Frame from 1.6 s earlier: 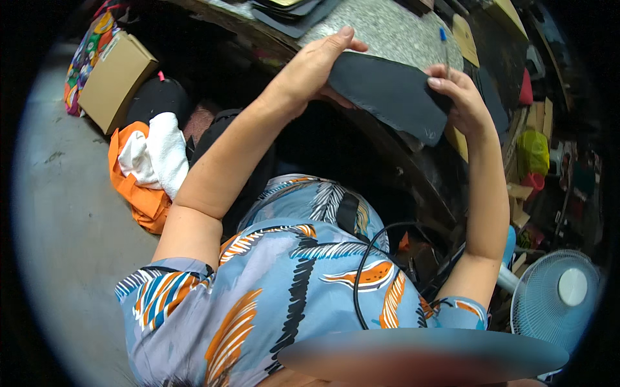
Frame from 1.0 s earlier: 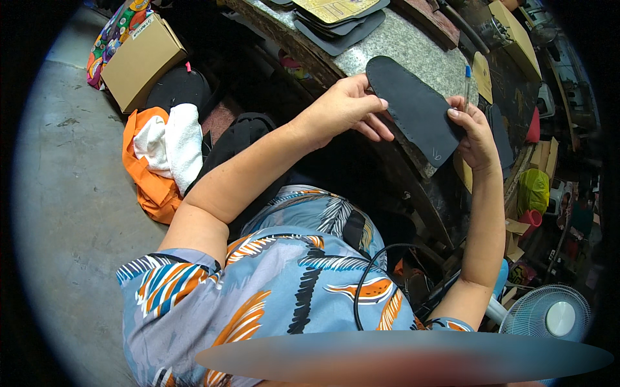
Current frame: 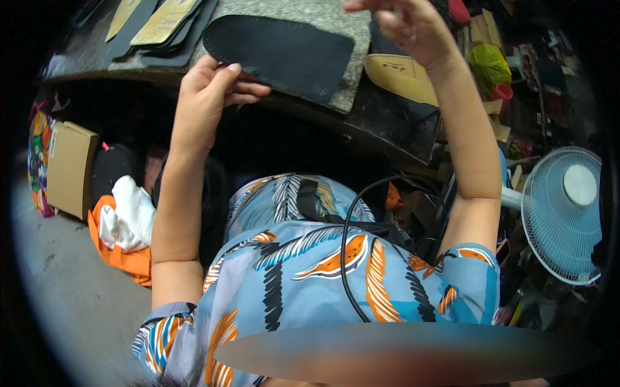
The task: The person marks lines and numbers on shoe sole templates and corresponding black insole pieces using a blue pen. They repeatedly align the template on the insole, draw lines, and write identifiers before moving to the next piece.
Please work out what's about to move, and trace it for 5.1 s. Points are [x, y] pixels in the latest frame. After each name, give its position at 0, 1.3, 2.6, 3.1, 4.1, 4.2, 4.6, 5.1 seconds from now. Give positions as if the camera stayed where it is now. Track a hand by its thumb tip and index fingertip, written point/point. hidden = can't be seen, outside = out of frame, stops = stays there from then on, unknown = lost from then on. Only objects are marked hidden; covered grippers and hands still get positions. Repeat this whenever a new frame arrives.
black insole piece: [279, 54] [282, 35] stops
tan cardboard shoe template: [405, 78] [391, 43] [307, 96] [300, 101] [297, 107] [297, 109] [298, 113] [296, 116]
blue-capped pen: hidden [432, 33] [363, 37] [346, 36] [341, 37] [339, 38] [335, 40] [339, 44]
left hand: [236, 62]/[245, 60] [312, 57]/[285, 9] [272, 84]/[280, 76] [269, 88]/[275, 85] [278, 82]/[284, 71] [278, 83]/[283, 75] [279, 88]/[285, 83] [286, 79]/[288, 78]
right hand: outside [413, 53]/[405, 48] [341, 54]/[338, 46] [329, 55]/[327, 53] [323, 61]/[325, 61] [323, 62]/[325, 62] stops

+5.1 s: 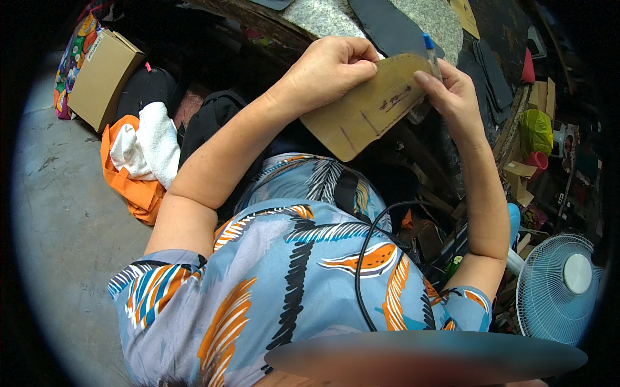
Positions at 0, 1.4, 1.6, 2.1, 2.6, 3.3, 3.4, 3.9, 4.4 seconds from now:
tan cardboard shoe template: [366, 106] [369, 119] [372, 115] [376, 119] [388, 116] [398, 119] [401, 116] [401, 113] [398, 104]
left hand: [374, 68]/[373, 69] [383, 68]/[381, 74] [384, 67]/[381, 74] [389, 66]/[387, 72] [386, 55]/[384, 61] [385, 54]/[386, 57] [379, 50]/[382, 54] [388, 53]/[389, 55] [363, 44]/[366, 49]
right hand: [416, 72]/[410, 73] [416, 76]/[413, 79] [417, 75]/[414, 78] [415, 73]/[411, 76] [415, 75]/[413, 79] [410, 81]/[412, 83] stops

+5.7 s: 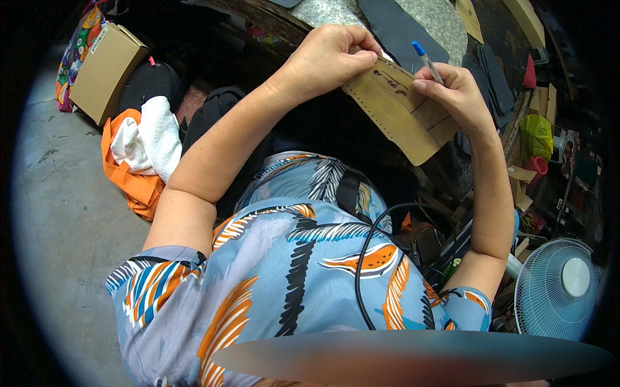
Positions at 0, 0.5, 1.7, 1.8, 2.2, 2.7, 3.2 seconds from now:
tan cardboard shoe template: [402, 109] [396, 103] [391, 95] [391, 96] stops
blue-capped pen: [429, 64] [429, 63] [440, 47] [438, 47] [437, 48] [443, 46] [442, 47]
left hand: [374, 56]/[374, 56] [363, 55]/[366, 55] [362, 59]/[370, 59] [365, 61]/[371, 58] [366, 62]/[370, 62] [360, 63]/[366, 66] [375, 64]/[373, 66]
right hand: [415, 85]/[416, 88] [417, 83]/[415, 85] [426, 74]/[425, 75] [425, 75]/[424, 75] [423, 76]/[423, 76] [431, 73]/[427, 76] [430, 72]/[427, 75]

